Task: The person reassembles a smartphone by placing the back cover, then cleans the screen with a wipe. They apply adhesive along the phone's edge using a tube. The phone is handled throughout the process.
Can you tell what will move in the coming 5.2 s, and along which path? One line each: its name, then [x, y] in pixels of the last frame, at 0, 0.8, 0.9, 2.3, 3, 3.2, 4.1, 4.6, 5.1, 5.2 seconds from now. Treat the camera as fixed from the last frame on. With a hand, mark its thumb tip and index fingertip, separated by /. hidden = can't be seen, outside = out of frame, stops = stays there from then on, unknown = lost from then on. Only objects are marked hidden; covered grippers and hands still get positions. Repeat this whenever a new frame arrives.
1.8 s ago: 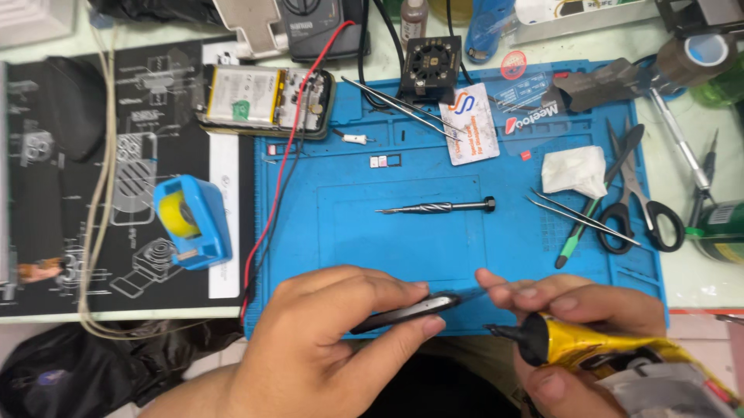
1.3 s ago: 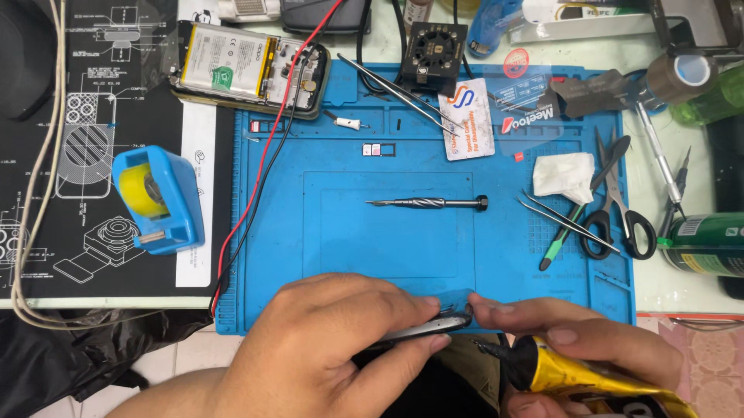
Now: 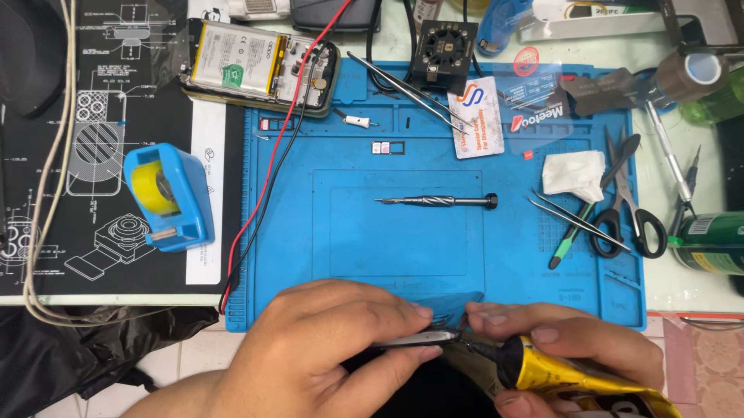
black smartphone: [418, 334] [383, 304] [381, 301] [424, 323] stops
yellow adhesive tube: [575, 380] [544, 363] [546, 359] [480, 380] [484, 381] [480, 381] [489, 372] stops
left hand: [418, 362]/[414, 328] [352, 336]/[347, 296] [349, 330]/[341, 294] [385, 356]/[390, 314] [388, 356]/[391, 316] [386, 357]/[390, 317] [382, 357]/[387, 315] [379, 357]/[384, 316] stops
right hand: [504, 391]/[539, 333] [486, 372]/[519, 317] [487, 373]/[513, 315] [432, 391]/[457, 328] [434, 387]/[461, 328] [432, 387]/[460, 330] [437, 376]/[463, 326] [433, 378]/[459, 329] [432, 377]/[455, 326] [429, 376]/[454, 324]

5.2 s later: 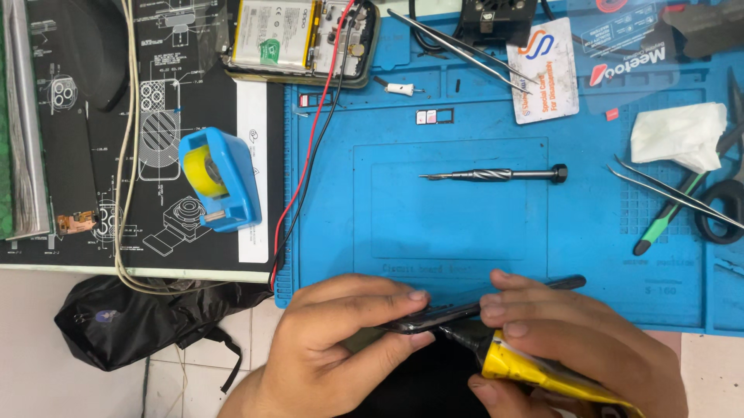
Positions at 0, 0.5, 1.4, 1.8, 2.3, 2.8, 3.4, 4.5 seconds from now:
black smartphone: [471, 309] [466, 306] [463, 304] [460, 304] [462, 303] [460, 304] [480, 278] [497, 283]
yellow adhesive tube: [541, 373] [536, 370] [544, 366] [542, 365] [550, 366] [557, 363] [617, 368] [560, 367]
left hand: [419, 343]/[422, 301] [415, 341]/[413, 299] [406, 337]/[407, 297] [406, 336]/[406, 296] [406, 336]/[407, 296] [405, 334]/[404, 296] [432, 316]/[410, 293] [454, 334]/[443, 304]
right hand: [477, 369]/[507, 317] [472, 362]/[505, 317] [476, 359]/[505, 314] [472, 360]/[503, 310] [476, 355]/[507, 307] [483, 353]/[518, 304] [536, 359]/[572, 302] [492, 370]/[524, 319]

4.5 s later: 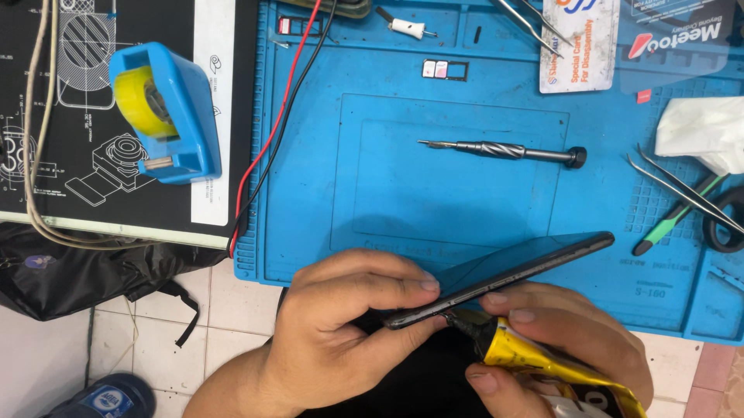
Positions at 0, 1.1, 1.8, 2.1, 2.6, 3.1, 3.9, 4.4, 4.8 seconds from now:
yellow adhesive tube: [546, 368] [556, 373] [557, 369] [560, 370] [553, 373] [554, 373] [570, 372] stops
right hand: [472, 364]/[514, 314] [480, 360]/[523, 314] [486, 356]/[528, 311] [489, 354]/[533, 309] [482, 358]/[530, 314] [479, 358]/[529, 314] [496, 356]/[543, 308] stops

